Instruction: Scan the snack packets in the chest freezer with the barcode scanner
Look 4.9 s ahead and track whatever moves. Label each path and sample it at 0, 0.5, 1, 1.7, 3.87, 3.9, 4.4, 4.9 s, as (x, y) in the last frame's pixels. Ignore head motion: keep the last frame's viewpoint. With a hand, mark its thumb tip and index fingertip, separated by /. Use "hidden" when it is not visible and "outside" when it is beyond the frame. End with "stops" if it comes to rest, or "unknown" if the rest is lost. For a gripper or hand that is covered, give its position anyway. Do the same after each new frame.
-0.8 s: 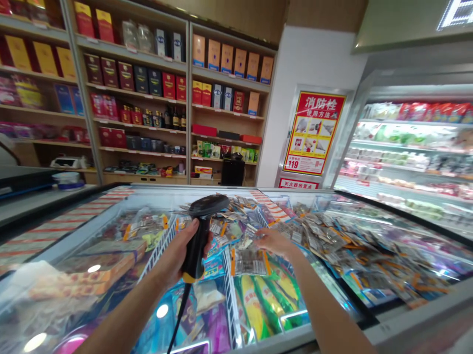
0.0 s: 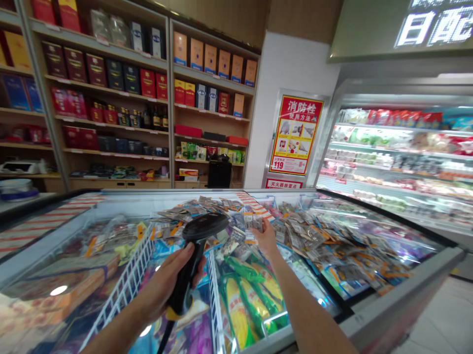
black and yellow barcode scanner: (194, 254) (195, 252) (185, 243) (185, 239) (173, 242) (173, 242) (184, 249) (187, 251)
clear snack packet with orange edge: (253, 222) (259, 216) (301, 225) hidden hidden hidden hidden hidden
clear snack packet with orange edge: hidden hidden hidden hidden (201, 236) (201, 236) (243, 221) (243, 218)
left hand: (197, 244)/(204, 252) (199, 243)/(203, 256) (193, 232)/(194, 245) (191, 232)/(195, 244) (187, 231)/(184, 249) (188, 231)/(184, 249) (197, 238)/(193, 259) (198, 239)/(196, 259)
right hand: (251, 228)/(254, 219) (258, 221)/(262, 214) (307, 219)/(315, 212) (220, 219)/(223, 223) unknown

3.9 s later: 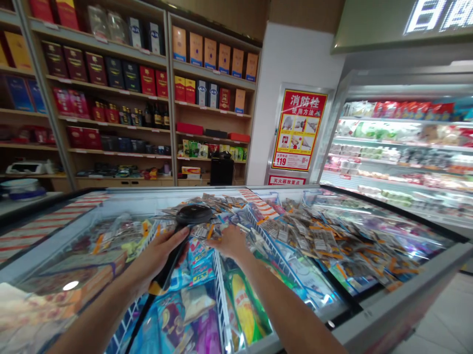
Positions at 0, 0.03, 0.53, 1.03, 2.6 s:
black and yellow barcode scanner: (178, 239) (178, 239) (189, 247) (192, 248) (172, 242)
clear snack packet with orange edge: (205, 233) (205, 233) (247, 218) (246, 215) hidden
left hand: (192, 228)/(189, 246) (193, 228)/(189, 246) (202, 235)/(199, 256) (203, 236)/(202, 256) (185, 225)/(185, 242)

